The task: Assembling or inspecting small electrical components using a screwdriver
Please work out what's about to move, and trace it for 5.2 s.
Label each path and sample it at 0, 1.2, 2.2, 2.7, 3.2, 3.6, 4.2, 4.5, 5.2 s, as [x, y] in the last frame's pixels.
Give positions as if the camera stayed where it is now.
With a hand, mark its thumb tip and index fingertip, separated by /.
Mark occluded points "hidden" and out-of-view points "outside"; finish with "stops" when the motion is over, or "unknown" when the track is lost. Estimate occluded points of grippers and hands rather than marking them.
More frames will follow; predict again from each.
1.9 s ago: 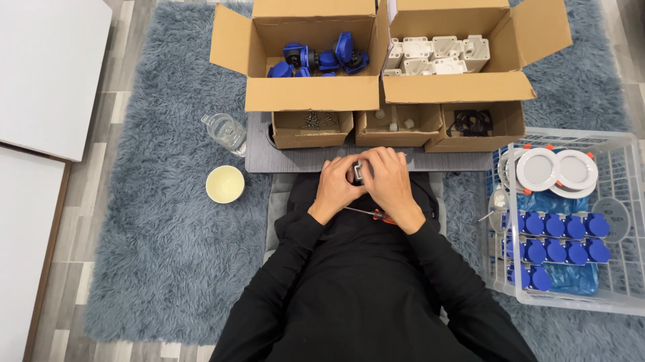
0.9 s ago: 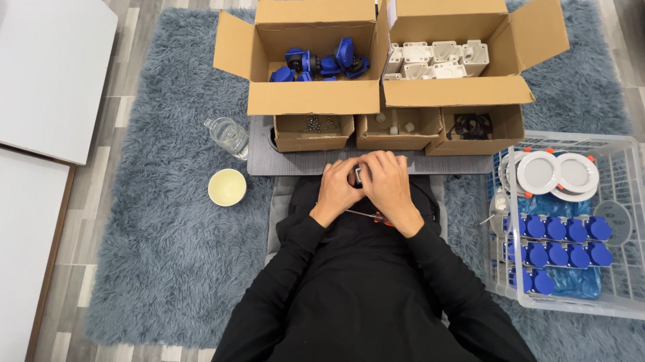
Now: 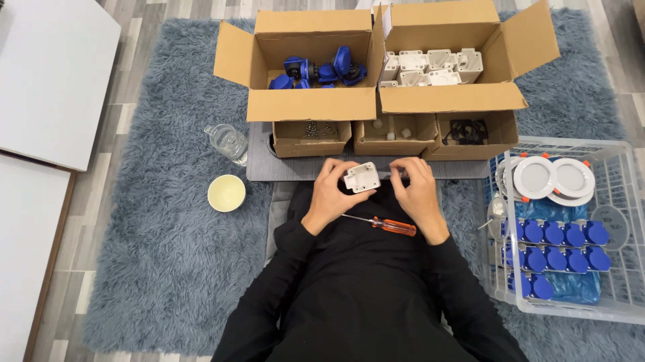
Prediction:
white plastic housing: [362, 178] [359, 188] [365, 188] [367, 193] [364, 193] [364, 194] [367, 192] [368, 194] [372, 190]
left hand: [370, 193]/[357, 166] [368, 210]/[367, 186] [365, 204]/[363, 170] [369, 205]/[367, 176] [366, 202]/[368, 178] [361, 199]/[363, 173] [357, 192]/[364, 168] [366, 202]/[368, 175] [372, 208]/[369, 171]
right hand: [393, 168]/[390, 167] [374, 195]/[370, 169] [370, 206]/[368, 177] [376, 200]/[376, 171] [371, 208]/[377, 168] [371, 212]/[369, 183] [372, 213]/[373, 179] [376, 209]/[379, 171] [382, 205]/[387, 169]

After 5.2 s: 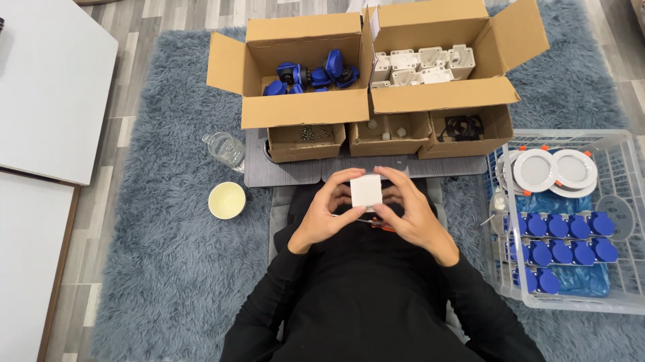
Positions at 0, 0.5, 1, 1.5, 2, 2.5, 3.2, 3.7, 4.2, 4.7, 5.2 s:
white plastic housing: [366, 191] [362, 195] [364, 196] [364, 200] [371, 171] [459, 19] [457, 78] [467, 74] stops
white socket with blue cap: [546, 283] [546, 283] [546, 283] [546, 283] [546, 283] [546, 283] [546, 283] [546, 283] [546, 283] [546, 283] [542, 270]
left hand: [366, 209]/[362, 172] [361, 203]/[361, 176] [359, 205]/[358, 173] [359, 205]/[363, 181] [375, 185]/[370, 145] [380, 155]/[383, 138] [371, 166]/[375, 154] [377, 203]/[379, 196] [383, 216]/[383, 209] [383, 207]/[382, 198] [395, 216]/[395, 206]
right hand: [376, 206]/[379, 169] [366, 217]/[374, 170] [369, 220]/[369, 185] [368, 215]/[365, 188] [378, 177]/[380, 138] [459, 23]/outside [447, 69]/[448, 46] [578, 117]/[592, 98] [566, 239]/[597, 245] [573, 215]/[600, 220] [547, 264]/[554, 262]

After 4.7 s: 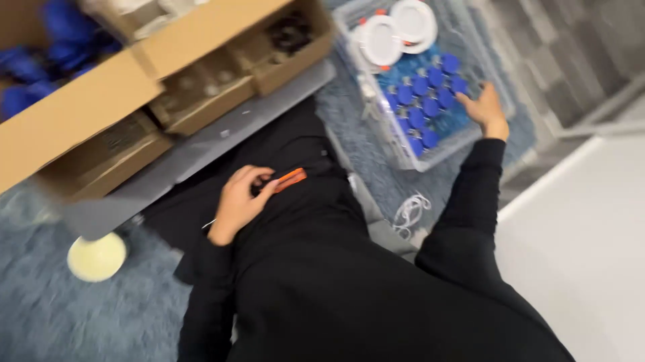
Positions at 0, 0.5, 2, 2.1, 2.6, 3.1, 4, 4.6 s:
white socket with blue cap: [428, 139] [453, 150] [243, 185] [230, 186] [206, 174] [204, 175] [213, 177] [210, 175]
left hand: [276, 185]/[272, 175] [292, 187]/[289, 177] [253, 195]/[230, 167] [242, 196]/[218, 171] [223, 182]/[200, 161] [201, 171]/[201, 160] [206, 178]/[205, 162] [213, 166]/[199, 160]
right hand: [457, 94]/[480, 88] [453, 147]/[459, 141] [260, 173]/[245, 161] [245, 178]/[229, 163] [263, 163]/[253, 147] [266, 150]/[258, 136] [217, 187]/[204, 155] [218, 186]/[205, 153]

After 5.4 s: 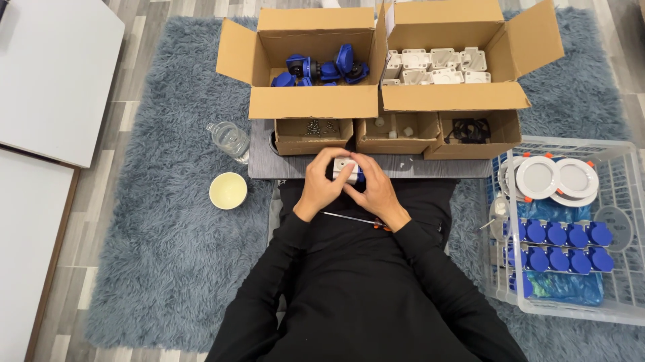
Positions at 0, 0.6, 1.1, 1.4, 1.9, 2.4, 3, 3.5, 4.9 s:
orange-handled screwdriver: [377, 223] [377, 223] [377, 223] [377, 223] [377, 223] [377, 223] [377, 223] [375, 222] [424, 192]
left hand: [353, 165]/[347, 157] [357, 163]/[335, 164] [349, 166]/[342, 161] [359, 166]/[344, 158] [349, 166]/[347, 155] [380, 142]/[370, 138] [354, 180]/[350, 169] [357, 179]/[346, 168] [358, 180]/[359, 160]
right hand: [340, 182]/[352, 154] [340, 183]/[352, 155] [340, 183]/[351, 154] [340, 185]/[351, 155] [341, 182]/[352, 154] [340, 183]/[351, 160] [345, 190]/[354, 154] [390, 234]/[386, 223] [451, 195]/[444, 186]

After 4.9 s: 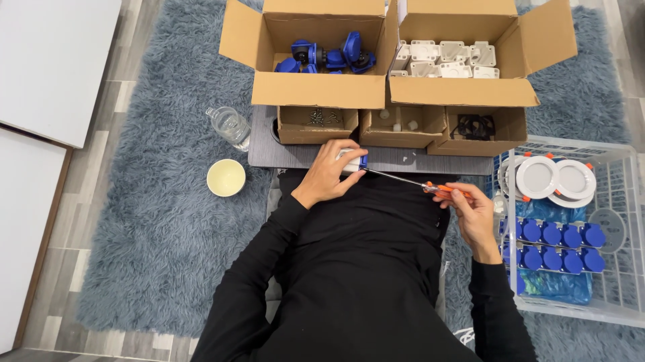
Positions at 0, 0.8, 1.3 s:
right hand: [456, 191]/[449, 182] [450, 187]/[442, 202] [444, 193]/[441, 185]

